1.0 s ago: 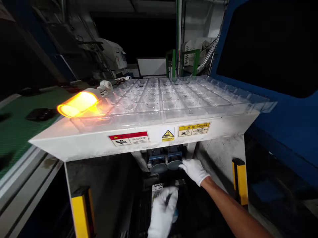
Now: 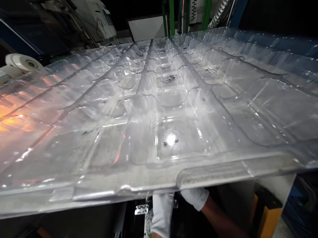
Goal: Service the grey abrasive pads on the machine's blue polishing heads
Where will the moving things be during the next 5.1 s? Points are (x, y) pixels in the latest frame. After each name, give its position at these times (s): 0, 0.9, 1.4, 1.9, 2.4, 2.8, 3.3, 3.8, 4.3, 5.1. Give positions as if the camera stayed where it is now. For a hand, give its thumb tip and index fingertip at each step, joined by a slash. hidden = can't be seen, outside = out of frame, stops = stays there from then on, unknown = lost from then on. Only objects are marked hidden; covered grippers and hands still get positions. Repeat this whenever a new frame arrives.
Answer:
left hand: (175, 181)/(172, 183) (173, 180)/(171, 183) (168, 176)/(167, 185) (170, 178)/(168, 187) (173, 181)/(170, 191) (172, 181)/(171, 189) (169, 187)/(167, 184) (169, 191)/(169, 183) (174, 188)/(176, 180) (174, 170)/(178, 178)
right hand: (178, 185)/(172, 182) (178, 176)/(179, 190) (177, 179)/(182, 189) unknown

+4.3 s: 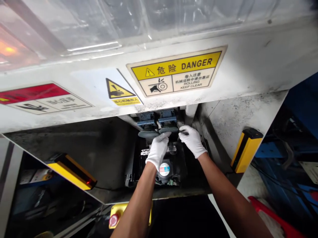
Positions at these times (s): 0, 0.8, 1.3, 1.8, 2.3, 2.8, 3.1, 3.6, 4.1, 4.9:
grey round abrasive pad: (169, 130) (173, 131) (172, 133) (170, 133) (169, 131) (172, 133) (167, 133) (164, 137) stops
left hand: (170, 137)/(172, 133) (170, 120)/(174, 131) (177, 122)/(177, 130) (165, 118)/(174, 132) (170, 119)/(173, 128) (170, 127)/(173, 136) (170, 131)/(172, 141) (169, 134)/(171, 144) stops
right hand: (180, 134)/(179, 130) (177, 133)/(175, 129) (188, 136)/(188, 136) (182, 131)/(182, 129) (174, 133)/(173, 128) (186, 134)/(185, 132) (178, 131)/(179, 130) (170, 135)/(171, 133) (170, 133)/(176, 134) (169, 134)/(175, 133)

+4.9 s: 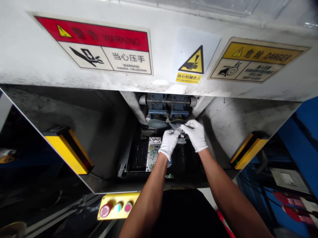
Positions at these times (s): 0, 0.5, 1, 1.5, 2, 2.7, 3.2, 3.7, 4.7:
grey round abrasive pad: (176, 127) (176, 127) (176, 127) (176, 127) (176, 126) (178, 124) (180, 127) (180, 122) (180, 122)
left hand: (182, 126)/(182, 136) (183, 125)/(183, 135) (183, 126)/(183, 135) (182, 126)/(182, 134) (183, 124)/(183, 133) (182, 120)/(183, 130) (178, 119)/(185, 126) (180, 119)/(182, 126) (180, 126)/(180, 124)
right hand: (182, 126)/(186, 126) (183, 125)/(188, 127) (182, 125)/(188, 126) (181, 125)/(188, 126) (182, 120)/(184, 124) (181, 121)/(188, 124) (199, 121)/(197, 123) (186, 124)/(184, 123) (191, 121)/(188, 120)

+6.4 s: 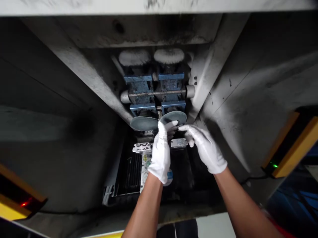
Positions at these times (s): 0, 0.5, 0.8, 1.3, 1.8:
grey round abrasive pad: (174, 118) (174, 119) (174, 120) (171, 121) (171, 127)
left hand: (160, 124)/(178, 123) (163, 124)/(179, 123) (162, 123)/(178, 122) (156, 118)/(176, 119) (180, 126)/(178, 125)
right hand: (191, 128)/(181, 129) (188, 127)/(180, 129) (185, 119)/(181, 109) (179, 123)/(180, 123) (181, 133)/(177, 133)

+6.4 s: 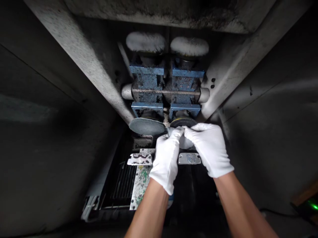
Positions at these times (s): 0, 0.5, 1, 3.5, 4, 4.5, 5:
grey round abrasive pad: (183, 138) (184, 137) (187, 124) hidden hidden hidden hidden
small black plastic part: hidden hidden hidden hidden hidden outside (182, 165)
right hand: (181, 128)/(185, 135) (188, 126)/(189, 132) (188, 132)/(181, 131) unknown

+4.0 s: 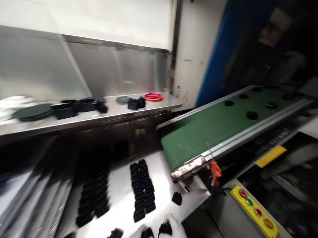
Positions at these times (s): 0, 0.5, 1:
small black plastic part: (220, 215) outside outside
small black plastic part: (165, 229) outside outside
right hand: (162, 236)/(162, 227) outside outside

